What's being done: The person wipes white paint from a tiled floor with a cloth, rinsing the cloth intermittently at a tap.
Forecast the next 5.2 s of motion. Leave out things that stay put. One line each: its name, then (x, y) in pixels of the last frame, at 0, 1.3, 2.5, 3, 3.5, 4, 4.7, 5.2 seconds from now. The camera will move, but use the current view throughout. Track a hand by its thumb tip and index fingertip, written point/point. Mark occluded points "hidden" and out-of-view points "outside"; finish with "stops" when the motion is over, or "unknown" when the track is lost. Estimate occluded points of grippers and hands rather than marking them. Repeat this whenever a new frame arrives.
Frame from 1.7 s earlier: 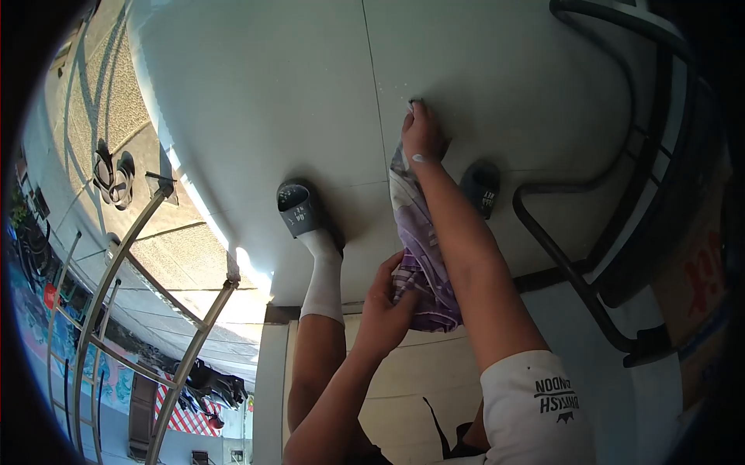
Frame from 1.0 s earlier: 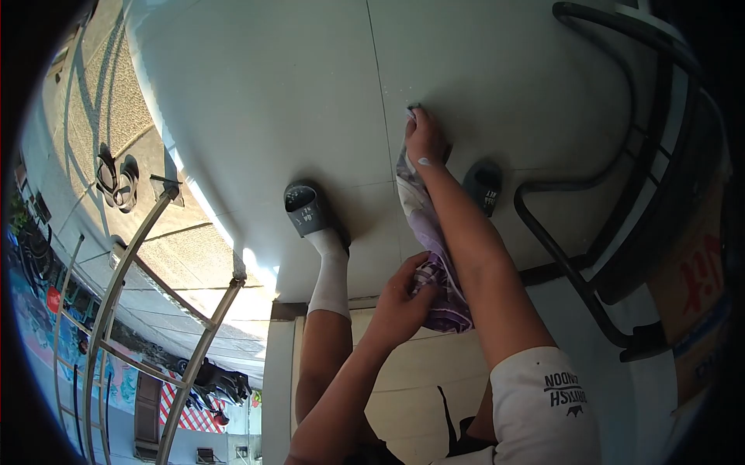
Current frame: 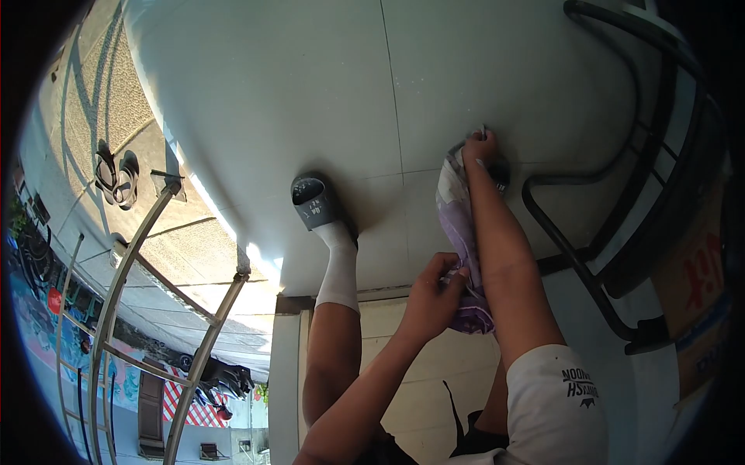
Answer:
purple and white striped cloth: (459, 232) (454, 229) (466, 236) (462, 235) (467, 229) (469, 212) (439, 193) (440, 198)
left hand: (465, 273)/(458, 264) (461, 271)/(457, 258) (466, 272)/(470, 260) (456, 272)/(460, 256) (456, 275)/(463, 255) (450, 271)/(457, 250) (406, 252)/(405, 230) (400, 253)/(403, 235)
right hand: (474, 127)/(476, 126) (466, 114)/(469, 111) (458, 124)/(462, 121) (448, 107)/(452, 104) (453, 103)/(458, 101) (463, 87)/(467, 86) (425, 63)/(427, 58) (431, 66)/(435, 62)

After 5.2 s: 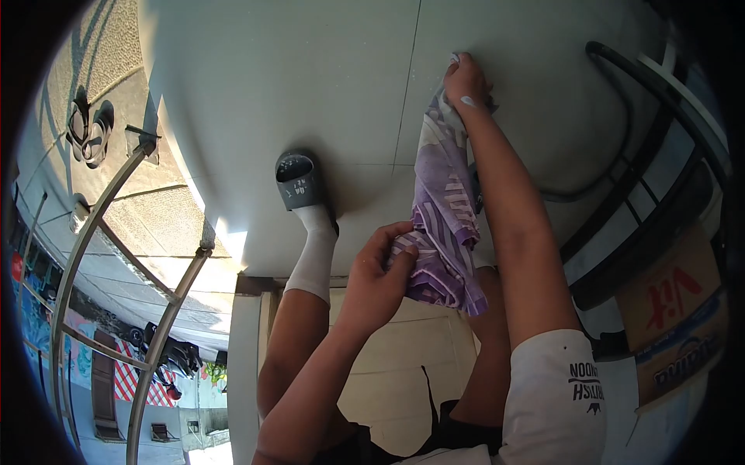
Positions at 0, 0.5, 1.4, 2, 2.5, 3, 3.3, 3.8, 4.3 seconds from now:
purple and white striped cloth: (445, 198) (438, 213) (437, 176) (408, 186) (402, 193) (401, 195) (408, 193) (415, 189) (422, 191)
left hand: (413, 249)/(413, 230) (418, 251)/(418, 236) (416, 242)/(412, 216) (405, 246)/(404, 224) (405, 248)/(405, 226) (401, 247)/(403, 224) (396, 244)/(399, 220) (397, 245)/(398, 219) (404, 250)/(405, 225)
right hand: (451, 67)/(455, 64) (426, 98)/(430, 93) (450, 57)/(456, 57) (419, 74)/(426, 72) (411, 78)/(419, 77) (395, 86)/(401, 84) (405, 89)/(408, 85) (413, 91)/(416, 86) (412, 85)/(413, 79)

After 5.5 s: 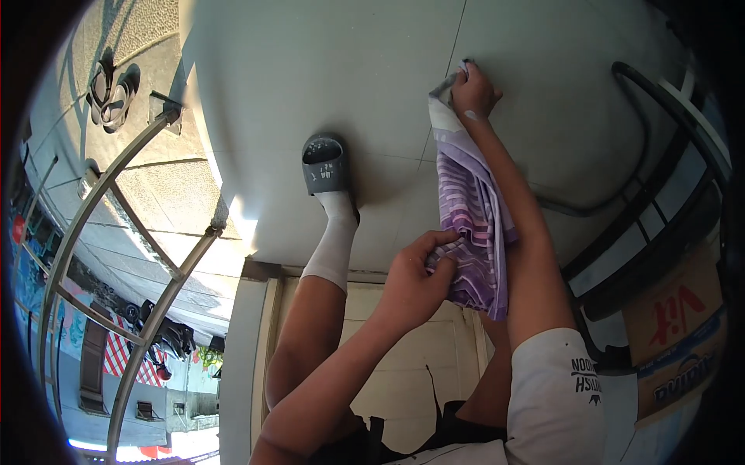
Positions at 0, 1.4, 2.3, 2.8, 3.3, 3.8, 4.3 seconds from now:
purple and white striped cloth: (464, 192) (390, 173) (373, 222) (412, 338) outside hidden hidden
left hand: (454, 258)/(457, 241) (389, 257)/(401, 242) (398, 269)/(408, 256) (448, 406)/(458, 388) outside unknown
right hand: (458, 74)/(461, 71) (383, 68)/(384, 63) (361, 134)/(359, 135) (448, 285)/(444, 268) outside unknown

